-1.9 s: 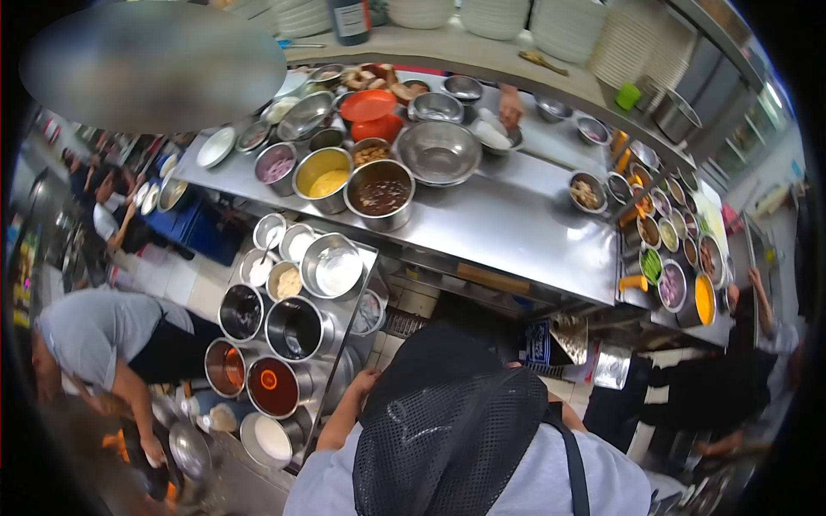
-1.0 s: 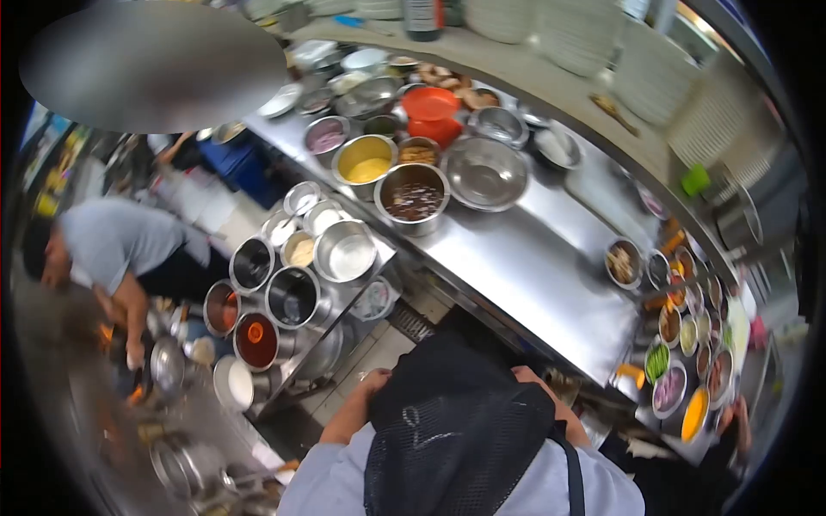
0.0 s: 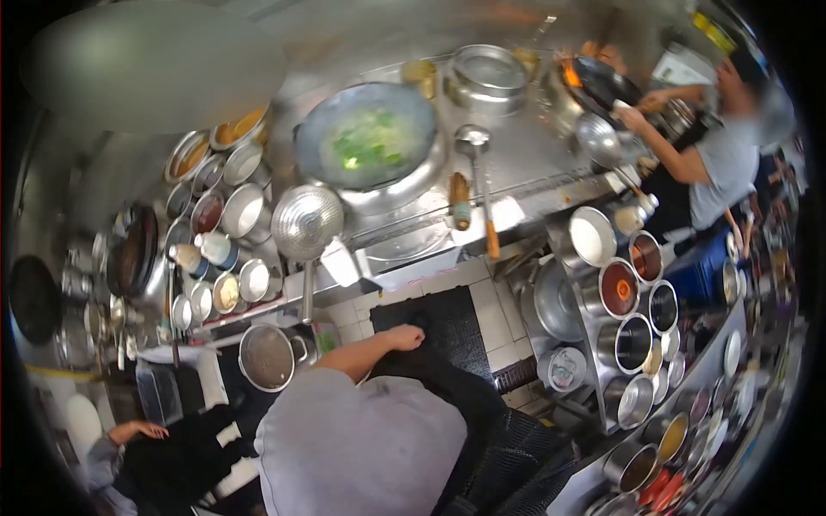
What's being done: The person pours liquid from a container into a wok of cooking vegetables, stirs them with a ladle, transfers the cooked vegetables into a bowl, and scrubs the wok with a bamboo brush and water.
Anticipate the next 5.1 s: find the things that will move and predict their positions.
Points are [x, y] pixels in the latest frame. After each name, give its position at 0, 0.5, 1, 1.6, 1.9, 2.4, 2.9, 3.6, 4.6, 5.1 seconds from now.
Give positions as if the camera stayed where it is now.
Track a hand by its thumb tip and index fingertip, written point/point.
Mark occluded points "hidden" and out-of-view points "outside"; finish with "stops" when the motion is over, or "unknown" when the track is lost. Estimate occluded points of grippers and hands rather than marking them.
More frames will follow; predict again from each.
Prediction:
long steel ladle: [481, 184] [477, 170] [484, 141] [427, 139] [388, 136] [417, 129] [440, 123] [451, 119] [580, 144] [593, 150]
folded white cloth: [339, 263] [339, 263] [331, 254] [370, 261] [360, 277] [345, 251] [346, 261] [346, 261] [346, 261] hidden
steel container of white slurry: [246, 213] [246, 213] [246, 213] [246, 213] [246, 213] [246, 213] [245, 214] [241, 192] [479, 82] [504, 90]
left hand: [419, 341]/[421, 341] [338, 270]/[310, 260] [331, 248]/[330, 242] [366, 252]/[361, 250] [360, 273]/[347, 278] [345, 255]/[326, 249] [247, 224]/[244, 235] [242, 213]/[233, 217] [469, 94]/[463, 90] [492, 100]/[490, 96]
right hand: [509, 406]/[508, 406] [483, 233]/[499, 208] [511, 207]/[517, 187] [481, 154]/[469, 137] [429, 150]/[425, 138] [454, 173]/[456, 160] [458, 177]/[468, 164] [473, 173]/[481, 163] [586, 194]/[592, 186] [596, 199]/[602, 193]

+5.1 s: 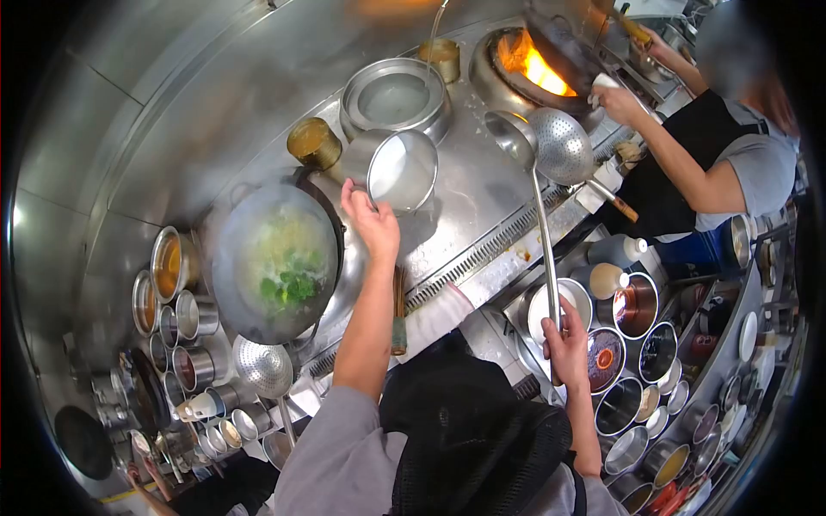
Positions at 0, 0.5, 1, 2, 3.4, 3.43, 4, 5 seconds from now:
long steel ladle: [542, 226] [540, 222] [555, 235] [551, 221] [575, 263] [574, 263] [457, 285] [270, 307]
steel container of white slurry: [394, 170] [383, 119] [397, 89] [428, 59] [428, 70] [425, 72] [222, 318] [206, 367]
left hand: [377, 202]/[370, 203] [362, 160]/[359, 161] [366, 115]/[361, 108] [416, 66]/[404, 62] [410, 82]/[400, 77] [404, 89]/[394, 85] [225, 360]/[216, 360] [217, 378]/[218, 383]
right hand: [546, 323]/[558, 298] [548, 323]/[560, 298] [553, 336]/[564, 312] [543, 320]/[557, 304] [566, 366]/[575, 348] [565, 366]/[574, 347] [539, 363]/[534, 335] [324, 330]/[306, 312]

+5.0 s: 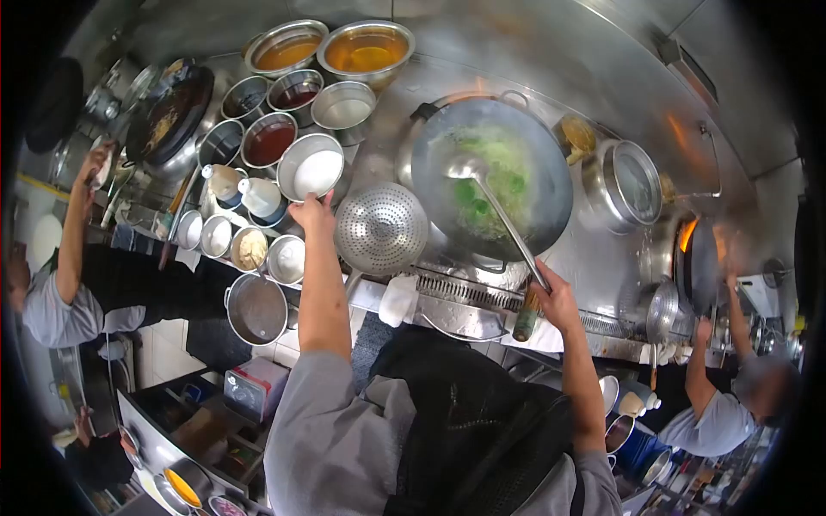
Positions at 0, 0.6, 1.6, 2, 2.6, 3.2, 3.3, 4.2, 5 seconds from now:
long steel ladle: [502, 217] [590, 293] [574, 248] [592, 241] [602, 281] [570, 304] [567, 303] [595, 305] [529, 219]
folded white cloth: [399, 299] [399, 299] [399, 299] [399, 299] [399, 295] [401, 288] [398, 285] [427, 287] [410, 313]
left hand: [316, 191]/[302, 194] [355, 239]/[350, 240] [491, 259]/[498, 272] [493, 265]/[497, 276] [398, 303]/[379, 288] [411, 295]/[402, 279] [408, 290]/[407, 272] [437, 287]/[444, 276] [419, 310]/[414, 294]
right hand: [536, 285]/[539, 261] [622, 369]/[628, 337] [586, 320]/[592, 301] [590, 320]/[596, 300] [585, 342]/[596, 329] [543, 356]/[563, 338] [538, 355]/[559, 338] [616, 377]/[623, 350] [546, 283]/[552, 259]

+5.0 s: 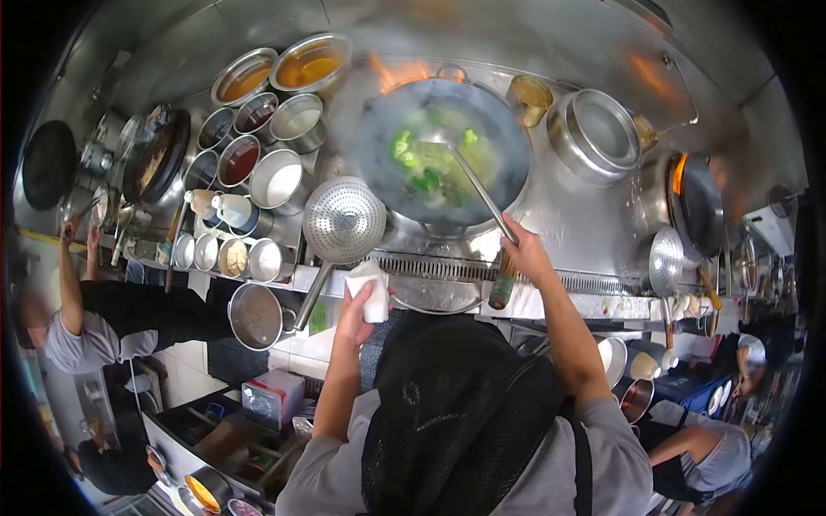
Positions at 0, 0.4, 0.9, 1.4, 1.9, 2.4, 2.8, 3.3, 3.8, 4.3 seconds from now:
long steel ladle: [472, 179] [518, 218] [555, 223] [468, 175] [521, 211] [520, 205] [472, 181] [537, 211] [567, 239] [551, 250]
folded white cloth: [370, 290] [381, 276] [394, 261] [374, 276] [372, 275] [374, 279] [370, 284] [384, 266] [374, 285] [428, 242]
broccoli and green vegetables: [434, 159] [437, 155] [435, 152] [446, 159] [448, 155] [439, 149] [448, 147] [455, 164] stops
left hand: [370, 283]/[369, 271] [375, 264]/[385, 258] [381, 244]/[393, 244] [354, 264]/[377, 259] [349, 262]/[376, 259] [353, 265]/[380, 262] [351, 271]/[373, 266] [364, 251]/[390, 250] [358, 271]/[378, 268] [413, 226]/[432, 228]
right hand: [504, 241]/[507, 216] [565, 274]/[559, 246] [604, 287]/[601, 253] [509, 232]/[507, 206] [577, 282]/[572, 253] [566, 266]/[561, 233] [515, 240]/[514, 216] [557, 295]/[565, 274] [556, 296]/[570, 280] [533, 305]/[552, 283]

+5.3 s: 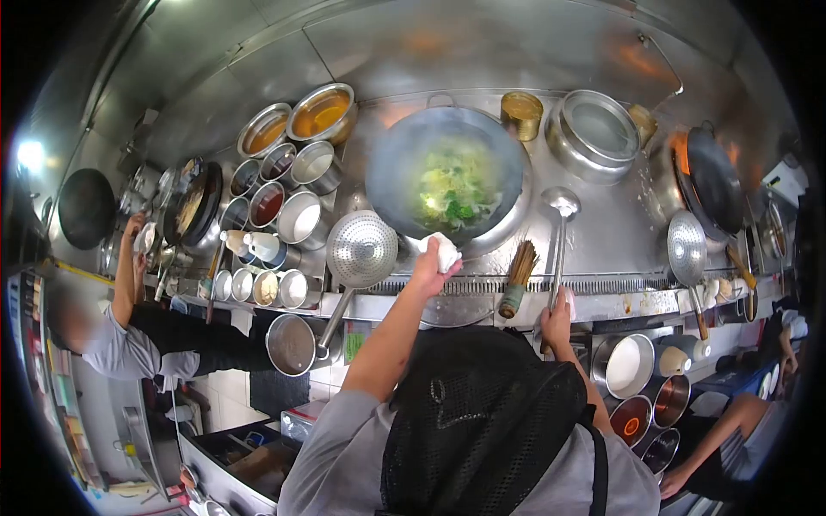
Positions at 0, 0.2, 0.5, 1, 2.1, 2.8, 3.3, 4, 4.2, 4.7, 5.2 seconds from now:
long steel ladle: [560, 253] [561, 254] [561, 254] [561, 252] [561, 250] [579, 231] [489, 201] [491, 218] [513, 210] [545, 209] [465, 190]
broccoli and green vegetables: [453, 188] [453, 188] [453, 188] [453, 188] [453, 188] [453, 188] [425, 183] [451, 189] [442, 184] [427, 177] [437, 179]
right hand: [548, 310]/[565, 286] [549, 310]/[565, 286] [549, 310]/[566, 286] [550, 308]/[566, 284] [549, 308]/[567, 284] [604, 308]/[612, 279] [533, 253]/[527, 226] [549, 258]/[537, 234] [579, 254]/[566, 231] [605, 256]/[594, 226] [513, 238]/[509, 216]

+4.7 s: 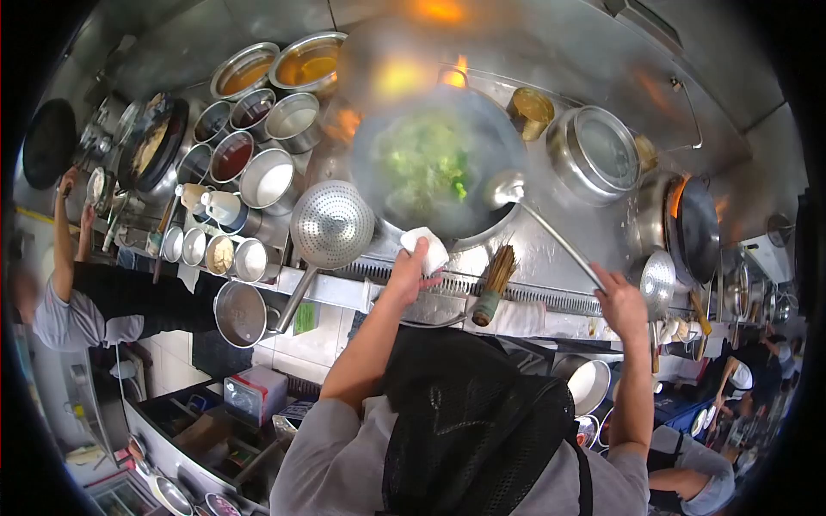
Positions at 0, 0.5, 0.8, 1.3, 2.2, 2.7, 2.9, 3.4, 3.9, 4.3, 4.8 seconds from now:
large dark wok: [439, 164] [442, 163] [443, 164] [442, 164] [447, 163] [437, 160] [434, 159] [416, 178] [393, 194] [390, 190] [359, 177]
long steel ladle: [551, 232] [468, 189] [533, 224] [566, 256] [545, 279] [558, 261] [543, 205] [485, 113] [450, 127] [423, 107] [324, 70]
folded white cloth: [426, 248] [426, 248] [426, 248] [425, 246] [426, 248] [424, 250] [416, 250] [386, 274] [372, 294] [374, 298] [364, 302]
broccoli and green vegetables: [427, 164] [434, 165] [439, 171] [439, 171] [439, 171] [439, 171] [439, 171] [412, 179] [365, 209] [354, 211] [301, 239]
left hand: [423, 237]/[429, 244] [424, 238]/[426, 244] [424, 237]/[429, 244] [427, 233]/[430, 233] [433, 230]/[431, 231] [433, 235]/[433, 236] [423, 236]/[424, 236] [393, 262]/[395, 260] [377, 282]/[384, 280] [378, 282]/[388, 281] [366, 278]/[380, 282]
right hand: [599, 295]/[596, 265] [508, 253]/[509, 228] [548, 301]/[556, 279] [550, 326]/[564, 309] [529, 338]/[550, 317] [533, 332]/[554, 316] [525, 290]/[549, 271] [501, 184]/[515, 152] [494, 202]/[500, 163] [481, 183]/[480, 137] [418, 109]/[404, 71]

